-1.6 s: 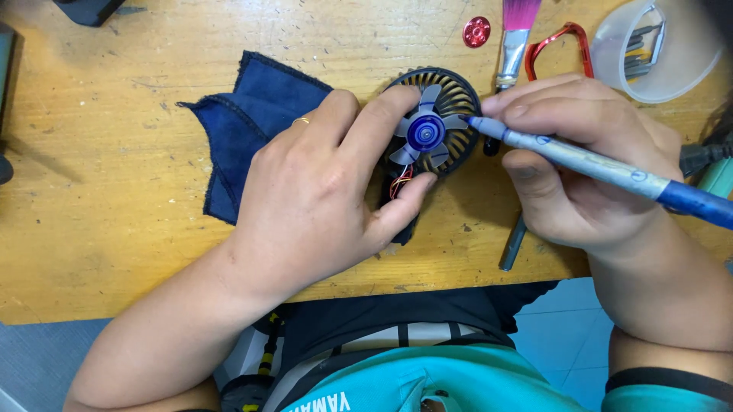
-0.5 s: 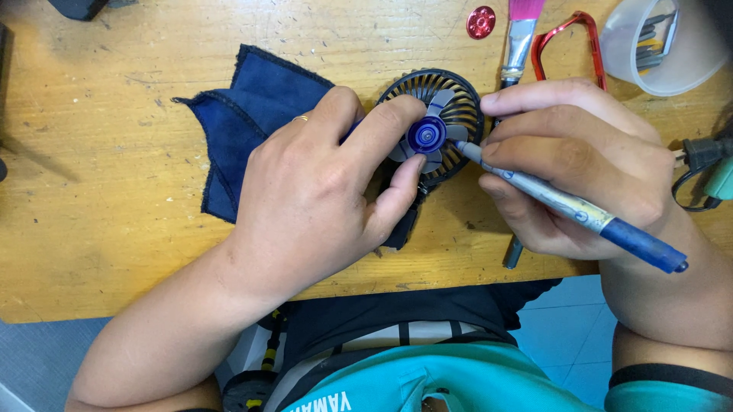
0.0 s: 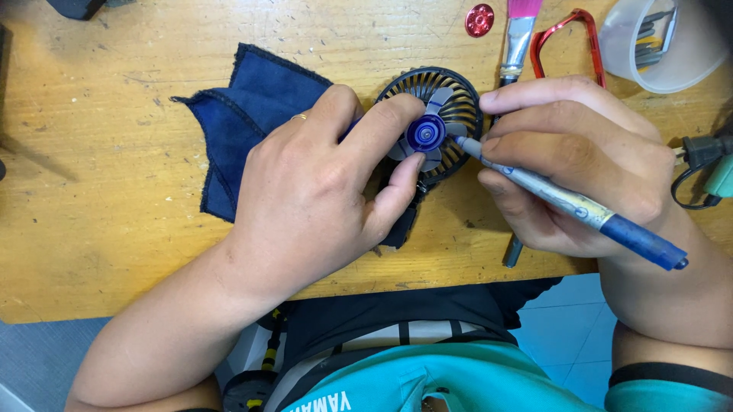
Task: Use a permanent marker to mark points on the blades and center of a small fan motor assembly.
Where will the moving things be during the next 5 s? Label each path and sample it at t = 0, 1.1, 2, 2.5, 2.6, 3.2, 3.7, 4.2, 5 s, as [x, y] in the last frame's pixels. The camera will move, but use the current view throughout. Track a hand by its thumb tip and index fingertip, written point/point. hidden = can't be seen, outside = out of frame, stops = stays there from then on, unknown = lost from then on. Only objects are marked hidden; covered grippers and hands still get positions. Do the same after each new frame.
blue and silver permanent marker: [567, 201] [608, 191] [631, 154] [637, 156] [637, 157] [635, 156] [628, 156] [617, 172] [612, 171]
left hand: [407, 150]/[410, 98] [409, 154]/[397, 99] [368, 248]/[403, 191] [370, 246]/[406, 196] [372, 247]/[407, 196] [422, 243]/[416, 196] [410, 159]/[386, 80] [406, 154]/[388, 83] [402, 156]/[394, 94]
right hand: [475, 161]/[486, 157] [494, 153]/[521, 133] [540, 130]/[572, 109] [540, 136]/[574, 111] [538, 136]/[574, 113] [539, 136]/[572, 109] [536, 145]/[570, 110] [507, 145]/[537, 125] [500, 139]/[530, 120]

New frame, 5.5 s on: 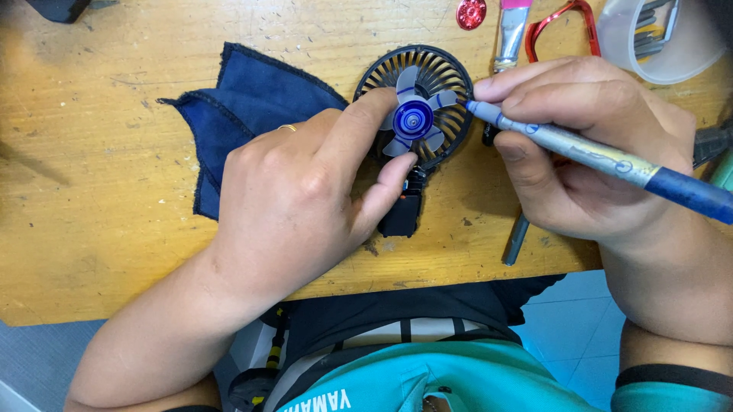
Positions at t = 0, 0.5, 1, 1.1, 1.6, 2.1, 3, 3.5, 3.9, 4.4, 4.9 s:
right hand: [489, 128]/[518, 112] [489, 131]/[517, 111] [486, 131]/[513, 119] [488, 132]/[513, 113] [487, 131]/[509, 118] [486, 130]/[506, 116] [485, 127]/[505, 114] [484, 126]/[508, 109] [484, 129]/[504, 112] [488, 130]/[512, 109] [480, 136]/[501, 119]

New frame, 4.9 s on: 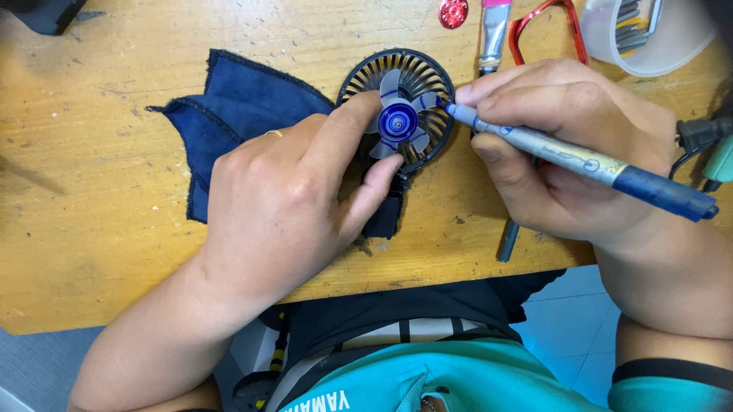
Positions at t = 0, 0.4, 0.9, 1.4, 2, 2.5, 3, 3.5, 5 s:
left hand: [381, 147]/[366, 88] [381, 148]/[365, 86] [384, 149]/[368, 87] [383, 149]/[368, 88] [392, 140]/[355, 108] [400, 137]/[345, 141] [398, 137]/[344, 149] stops
right hand: [466, 135]/[487, 117] [468, 129]/[489, 110] [471, 124]/[493, 102] [472, 134]/[493, 118] [475, 140]/[504, 115] [472, 134]/[497, 113] [465, 133]/[490, 115] [464, 131]/[489, 116] [463, 131]/[483, 123]

